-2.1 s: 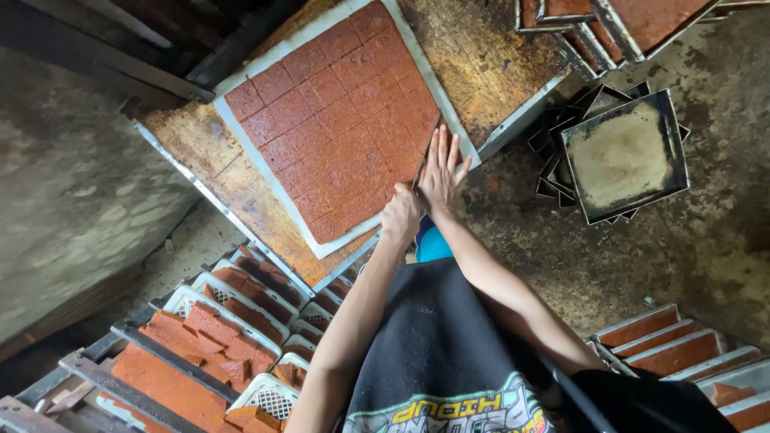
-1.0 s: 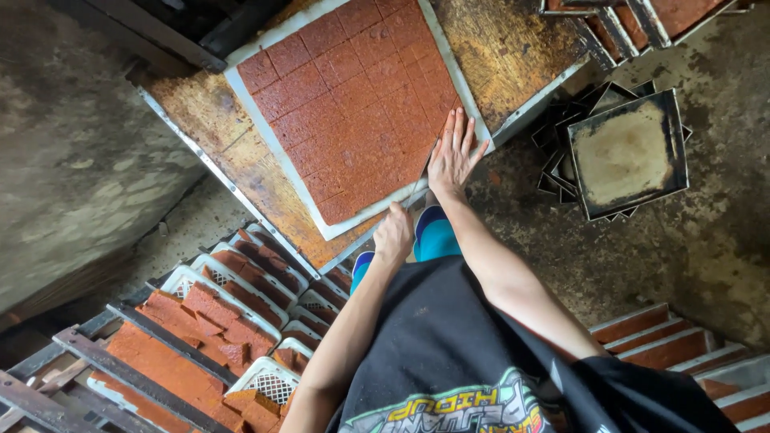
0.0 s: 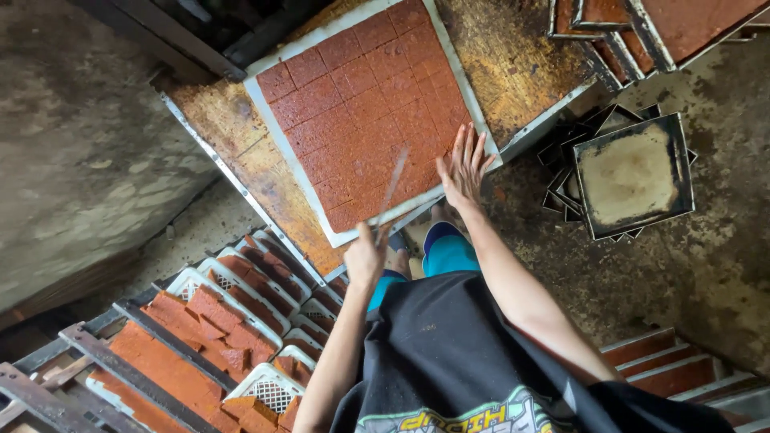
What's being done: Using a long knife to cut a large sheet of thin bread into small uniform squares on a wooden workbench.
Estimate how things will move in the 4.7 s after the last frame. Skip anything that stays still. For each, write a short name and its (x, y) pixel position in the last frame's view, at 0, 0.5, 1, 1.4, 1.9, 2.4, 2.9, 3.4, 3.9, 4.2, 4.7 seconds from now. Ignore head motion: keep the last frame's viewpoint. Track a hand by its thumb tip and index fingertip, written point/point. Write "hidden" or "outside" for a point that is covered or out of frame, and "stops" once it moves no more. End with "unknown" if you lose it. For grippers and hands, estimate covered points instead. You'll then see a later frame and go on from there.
long knife: (389, 195) (349, 188) (400, 151) (450, 104) (449, 108) (449, 113) (443, 125) (436, 138) (435, 144) (430, 156) (421, 173)
left hand: (389, 233)/(373, 236) (354, 225)/(340, 228) (396, 188)/(386, 189) (453, 116)/(436, 121) (452, 120)/(430, 119) (441, 139)/(423, 128) (435, 152)/(416, 143) (427, 169)/(407, 160) (421, 174)/(407, 163) (416, 189)/(403, 174) (407, 204)/(395, 194)
right hand: (436, 154)/(461, 125) (423, 197)/(449, 127) (452, 134)/(475, 104) (453, 118)/(463, 79) (453, 109)/(462, 82) (457, 113)/(464, 79) (456, 110)/(464, 77) (458, 109)/(465, 76) (432, 154)/(444, 124) (431, 152)/(442, 122) (428, 168)/(439, 137)

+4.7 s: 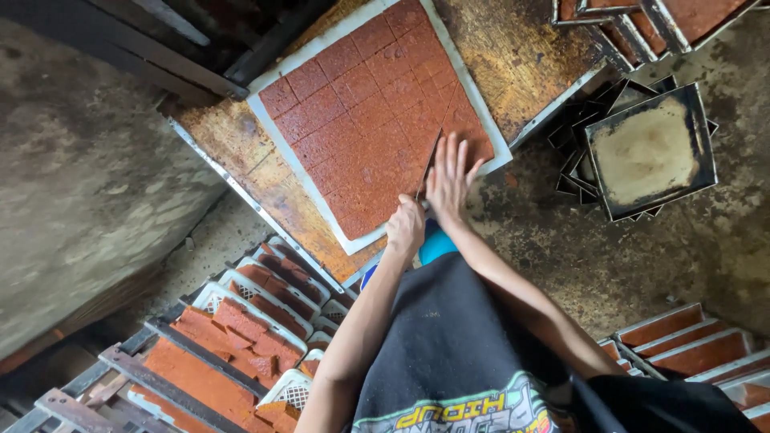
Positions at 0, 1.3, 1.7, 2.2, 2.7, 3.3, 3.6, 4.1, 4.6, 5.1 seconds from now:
long knife: (426, 172) (418, 189) (413, 196) (395, 233) (358, 218) (342, 198) (396, 123) (437, 61) (438, 62) (432, 73)
left hand: (414, 204)/(401, 196) (401, 222)/(392, 209) (392, 228)/(392, 232) (383, 265)/(378, 268) (360, 263)/(346, 263) (359, 234)/(334, 234) (391, 167)/(379, 170) (436, 88)/(420, 97) (432, 90)/(410, 83) (420, 104)/(405, 96)
right hand: (432, 168)/(441, 137) (418, 193)/(429, 166) (418, 190)/(428, 163) (414, 190)/(425, 163) (414, 190)/(430, 163) (423, 175)/(439, 146) (434, 118)/(448, 87) (432, 83)/(442, 50) stops

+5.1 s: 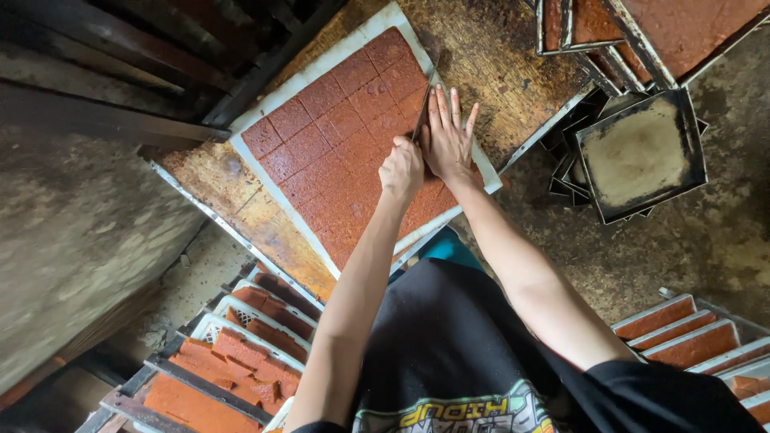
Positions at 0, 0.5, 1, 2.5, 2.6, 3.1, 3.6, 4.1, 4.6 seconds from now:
long knife: (422, 113) (418, 129) (411, 151) (402, 184) (402, 190) (394, 206) (387, 229) (380, 242) (369, 263)
left hand: (412, 144)/(395, 136) (410, 163)/(390, 155) (403, 182)/(385, 174) (389, 219)/(377, 209) (390, 225)/(376, 215) (382, 239)/(368, 230) (376, 260)/(360, 252) (368, 276)/(353, 269) (360, 294)/(350, 297)
right hand: (422, 122)/(430, 90) (424, 124)/(432, 88) (413, 155)/(423, 123) (400, 229)/(399, 200) (398, 227)/(400, 200) (390, 246)/(390, 218) (383, 251)/(389, 223) (381, 255)/(386, 225) (377, 252)/(382, 222)

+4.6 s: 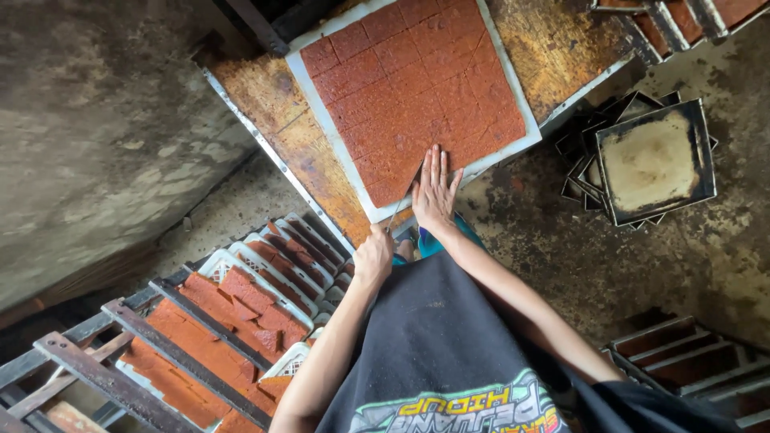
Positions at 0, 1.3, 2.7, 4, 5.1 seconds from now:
long knife: (403, 201) (384, 230) (458, 36) (465, 24) (457, 54)
left hand: (390, 231)/(378, 235) (375, 265)/(363, 266) (456, 65)/(440, 72) (453, 55)/(436, 50) (442, 92)/(431, 84)
right hand: (416, 185)/(427, 150) (413, 181)/(426, 148) (511, 50)/(526, 30) (468, 28)/outside (455, 107)/(453, 71)

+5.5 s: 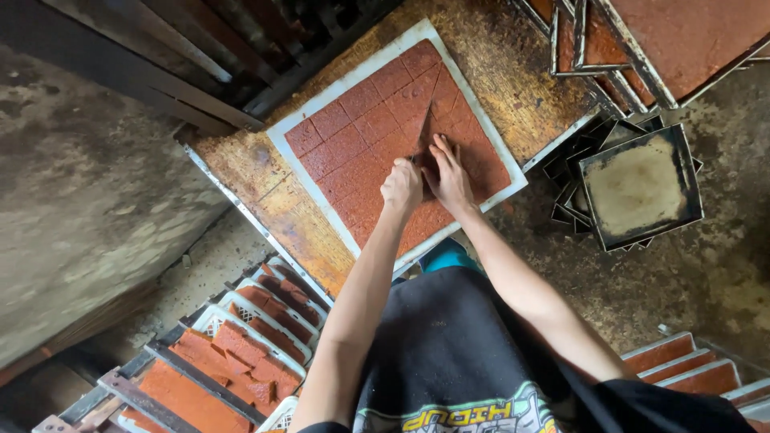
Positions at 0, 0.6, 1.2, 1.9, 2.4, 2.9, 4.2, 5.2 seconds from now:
long knife: (421, 135) (413, 160) (408, 178) (396, 212) (390, 230) (378, 256) (367, 286) (377, 129)
left hand: (411, 166)/(395, 157) (404, 189)/(387, 183) (398, 206)/(383, 200) (393, 240)/(373, 232) (382, 262)/(367, 262) (372, 288)/(362, 292) (357, 319)/(352, 319) (384, 177)/(368, 171)
right hand: (421, 167)/(428, 145) (416, 175)/(419, 145) (411, 227)/(406, 197) (395, 250)/(393, 220) (390, 248)/(393, 217) (380, 255)/(387, 221) (378, 255)/(385, 222) (391, 178)/(398, 142)

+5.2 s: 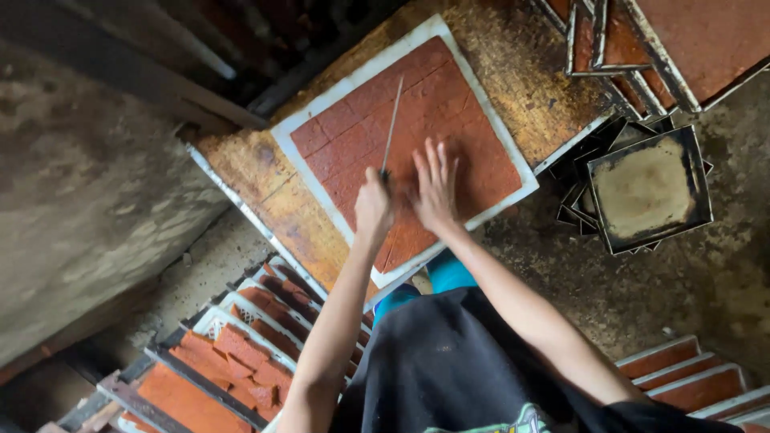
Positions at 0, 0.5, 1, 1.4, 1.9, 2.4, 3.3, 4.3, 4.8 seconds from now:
long knife: (390, 138) (433, 47) (430, 47) (425, 66) (423, 78) (422, 92) (417, 117) (409, 146) (406, 159)
left hand: (397, 187)/(380, 181) (431, 61)/(424, 75) (428, 74)/(405, 68) (419, 100)/(398, 87) (411, 115)/(395, 103) (409, 121)/(402, 130) (401, 147)/(393, 139) (400, 174)/(385, 165) (392, 187)/(381, 179)
right hand: (404, 189)/(413, 153) (435, 69)/(439, 39) (426, 75)/(434, 40) (434, 72)/(434, 40) (428, 68)/(435, 34) (429, 70)/(439, 37) (424, 122)/(429, 83) (416, 167)/(416, 133) (409, 181)/(411, 148)

